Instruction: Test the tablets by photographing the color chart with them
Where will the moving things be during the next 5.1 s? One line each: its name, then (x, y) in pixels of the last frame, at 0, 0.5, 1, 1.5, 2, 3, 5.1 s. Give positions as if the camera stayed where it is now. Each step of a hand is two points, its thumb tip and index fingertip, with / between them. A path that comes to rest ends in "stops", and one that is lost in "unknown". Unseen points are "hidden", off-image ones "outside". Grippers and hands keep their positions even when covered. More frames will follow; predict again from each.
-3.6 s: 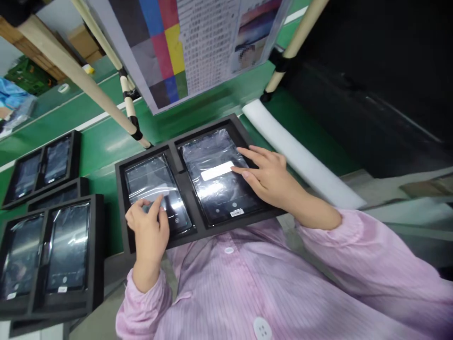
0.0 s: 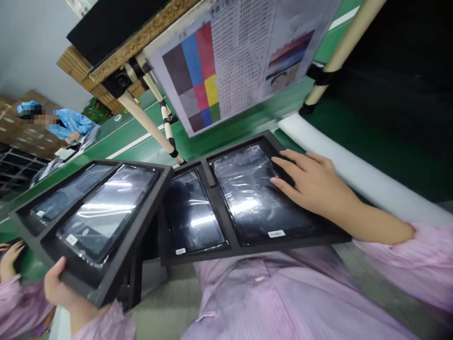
black two-slot foam tray: (144, 188) (191, 234) (235, 200) (233, 199) (227, 204) stops
black tablet in plastic film: (126, 185) (155, 209) (181, 208) (188, 207) (185, 209) stops
black tablet in plastic film: (158, 181) (206, 225) (263, 187) (261, 188) (253, 183) stops
white foam strip: (361, 170) (361, 170) (361, 170) (320, 147) (301, 160) (261, 186) (350, 142)
right hand: (274, 176)/(272, 159) (258, 254)/(231, 216) (307, 186)/(292, 151) (321, 174)/(332, 155) unknown

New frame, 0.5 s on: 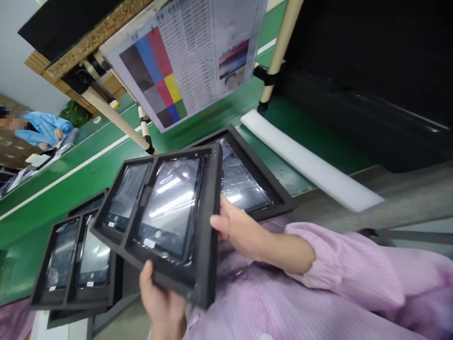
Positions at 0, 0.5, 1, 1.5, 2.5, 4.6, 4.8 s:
black two-slot foam tray: (156, 212) (203, 185) (205, 186) (196, 189) stops
black tablet in plastic film: (126, 196) (157, 198) (168, 200) (162, 200) stops
black tablet in plastic film: (172, 206) (227, 173) (226, 174) (219, 170) stops
white foam strip: (310, 162) (310, 162) (273, 138) (258, 149) (227, 173) (290, 132) (274, 145)
left hand: (149, 259)/(161, 254) (126, 251)/(138, 253) (138, 241)/(132, 231) (156, 240)/(159, 225) (143, 249)/(152, 239) (183, 238)/(178, 223) (161, 239)/(150, 225)
right hand: (207, 219)/(196, 197) (255, 167)/(248, 141) (273, 160)/(281, 144) unknown

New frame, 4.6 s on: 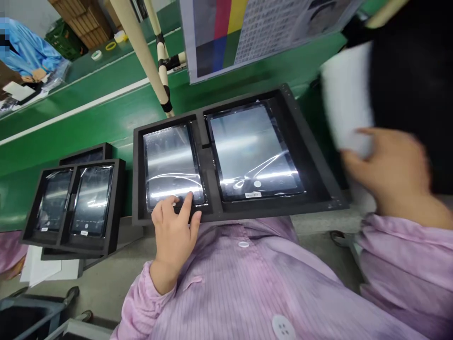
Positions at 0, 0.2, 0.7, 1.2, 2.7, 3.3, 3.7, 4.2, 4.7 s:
black tablet in plastic film: (173, 168) (173, 168) (173, 168) (169, 170) (267, 75) (280, 60) (352, 90) hidden (168, 174)
white foam strip: (350, 118) (325, 130) (366, 159) stops
left hand: (192, 212)/(188, 195) (168, 208)/(156, 191) (144, 203)/(136, 192) (144, 175)/(145, 167) (249, 171)/(183, 134) (255, 174)/(187, 135) (190, 159)/(174, 134) (179, 180)/(164, 155) (138, 179)/(134, 166)
right hand: (329, 148)/(340, 135) (323, 149)/(336, 129) (292, 168)/(310, 126) (291, 162)/(298, 129) (395, 97)/(308, 106) (386, 98)/(304, 105) outside/(405, 32) unknown

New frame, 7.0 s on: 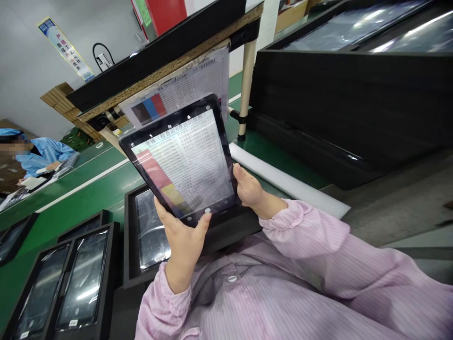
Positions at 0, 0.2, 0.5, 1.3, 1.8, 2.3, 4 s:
black tablet in plastic film: (182, 164) (185, 174) (187, 183) (217, 198) stops
left hand: (204, 211)/(154, 195) (157, 213)/(150, 195) (155, 210)/(148, 195) (190, 211)/(185, 199) (158, 236)/(159, 221) (152, 225)/(151, 217) outside
right hand: (234, 162)/(211, 169) (238, 165)/(208, 161) (237, 164)/(210, 125) (223, 152)/(212, 155) (207, 197)/(203, 195) (224, 194)/(217, 191) unknown

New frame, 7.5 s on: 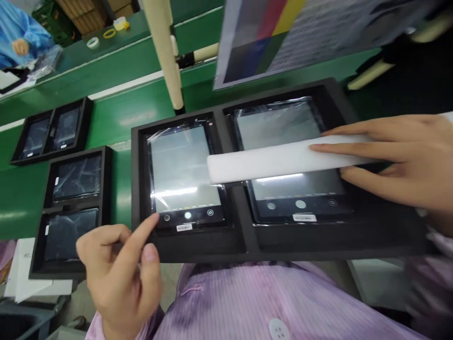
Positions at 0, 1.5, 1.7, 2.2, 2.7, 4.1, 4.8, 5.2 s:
black tablet in plastic film: (185, 177) (185, 177) (185, 177) (185, 177) (177, 183) (292, 107) (291, 94) (314, 100)
white foam strip: (301, 157) (440, 103) (352, 119) (426, 103) stops
left hand: (159, 241)/(170, 212) (205, 235)/(210, 220) (205, 234)/(208, 216) unknown
right hand: (330, 160)/(307, 149) (380, 164)/(395, 143) (356, 166)/(357, 155) (341, 194)/(369, 133) (398, 179)/(433, 114) unknown

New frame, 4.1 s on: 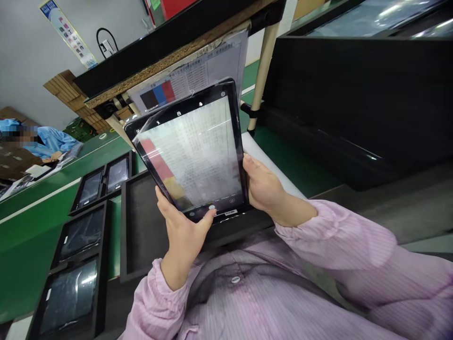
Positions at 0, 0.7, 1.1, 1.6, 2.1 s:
black tablet in plastic film: (193, 156) (190, 151) (205, 150) (198, 145) (198, 145)
left hand: (209, 206)/(156, 186) (213, 201)/(160, 181) (223, 198)/(174, 178) (222, 199)/(173, 181) (222, 200)/(171, 181)
right hand: (240, 153)/(223, 160) (235, 139)/(222, 146) (248, 136)/(235, 144) (246, 137)/(233, 152) (249, 138)/(232, 148)

